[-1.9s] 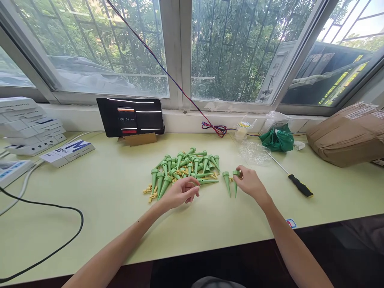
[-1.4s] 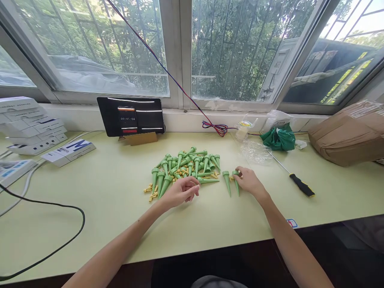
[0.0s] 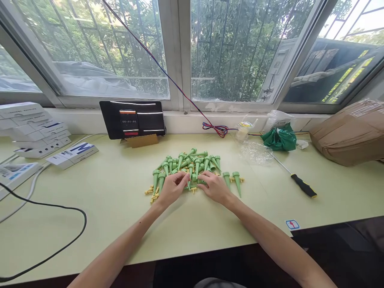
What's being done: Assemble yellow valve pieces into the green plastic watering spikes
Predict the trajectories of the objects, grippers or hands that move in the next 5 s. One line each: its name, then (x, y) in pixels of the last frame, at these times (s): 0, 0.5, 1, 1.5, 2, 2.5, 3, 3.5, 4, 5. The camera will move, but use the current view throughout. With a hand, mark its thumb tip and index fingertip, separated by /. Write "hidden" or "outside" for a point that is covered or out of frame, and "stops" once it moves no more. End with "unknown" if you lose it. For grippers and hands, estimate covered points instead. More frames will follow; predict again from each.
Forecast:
green watering spike: (201, 182) (200, 182) (201, 186) (196, 191) (195, 187) (182, 182) stops
yellow cross-shaped valve: (194, 190) (194, 190) (194, 190) (194, 190) (194, 190) (194, 190) (193, 191) (193, 190) (194, 188) (199, 178)
left hand: (190, 175)/(189, 184) (190, 176)/(189, 185) (195, 183)/(193, 179) (196, 186)/(195, 181) (191, 180)/(189, 177) (182, 173)/(183, 171) (182, 171)/(187, 168) (182, 172)/(187, 170) (182, 171)/(185, 171) (184, 171)/(186, 176)
right hand: (199, 185)/(197, 181) (200, 185)/(197, 179) (199, 178)/(198, 173) (196, 181)/(197, 177) (200, 176)/(197, 175) (196, 190)/(195, 190) (196, 191)/(193, 191) (197, 190)/(195, 192) (197, 187)/(196, 189) (202, 177)/(201, 179)

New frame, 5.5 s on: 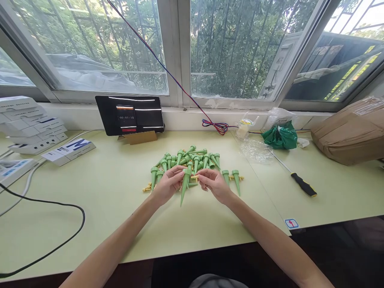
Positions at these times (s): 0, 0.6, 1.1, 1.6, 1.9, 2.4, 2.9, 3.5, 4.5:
left hand: (185, 173)/(187, 171) (187, 174)/(189, 171) (188, 175)/(192, 170) (190, 177)/(194, 171) stops

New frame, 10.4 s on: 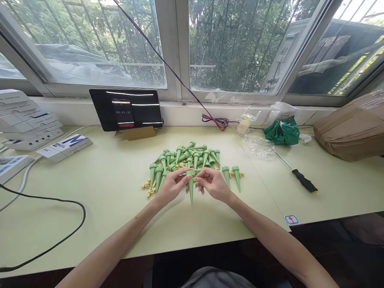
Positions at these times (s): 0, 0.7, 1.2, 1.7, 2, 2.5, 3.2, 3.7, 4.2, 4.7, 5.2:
green watering spike: (191, 186) (191, 185) (191, 191) (195, 200) stops
yellow cross-shaped valve: (196, 178) (196, 179) (195, 182) (200, 195) stops
left hand: (193, 177)/(197, 172) (193, 176)/(197, 172) (193, 181)/(195, 180) (197, 190)/(198, 191) (197, 190)/(197, 189) (187, 173)/(187, 178) (188, 175)/(188, 180) (189, 175)/(188, 180) (190, 175)/(189, 180) (195, 185)/(194, 186) (195, 192)/(196, 187)
right hand: (195, 179)/(199, 182) (195, 179)/(198, 182) (194, 182)/(199, 187) (206, 163)/(213, 174) (204, 167)/(211, 176) (203, 174)/(201, 174) (201, 178)/(199, 181) (198, 178)/(198, 180) (207, 164)/(209, 163) (209, 170)/(208, 169) (207, 174)/(206, 174)

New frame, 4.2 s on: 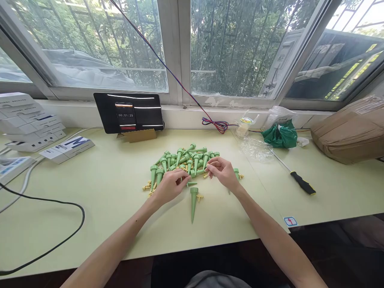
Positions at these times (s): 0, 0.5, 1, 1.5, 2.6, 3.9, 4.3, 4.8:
green watering spike: (194, 202) (193, 202) (194, 202) (193, 203) (189, 184) (192, 186) stops
yellow cross-shaped valve: (200, 198) (199, 198) (199, 197) (199, 198) (195, 177) (197, 180) stops
left hand: (190, 177)/(189, 182) (195, 187)/(194, 187) (195, 193)/(196, 189) (195, 192)/(194, 192) (190, 176)/(190, 173) (193, 179)/(193, 176) stops
right hand: (207, 166)/(208, 165) (209, 172)/(208, 171) (207, 176)/(206, 176) (204, 178)/(201, 178) (204, 176)/(205, 176) (203, 177)/(202, 180) (201, 180)/(201, 181) (201, 180)/(201, 184)

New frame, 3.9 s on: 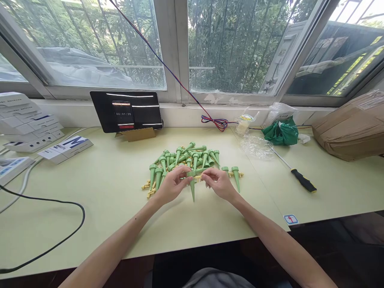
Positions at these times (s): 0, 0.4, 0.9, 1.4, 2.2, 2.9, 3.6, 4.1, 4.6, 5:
right hand: (202, 176)/(202, 178) (200, 179)/(201, 180) (201, 178)/(200, 183) (200, 179)/(200, 183) (200, 178)/(201, 184) (199, 180)/(200, 179) (199, 179)/(200, 181) (199, 180)/(201, 184) (200, 180)/(203, 188) (199, 182)/(201, 183)

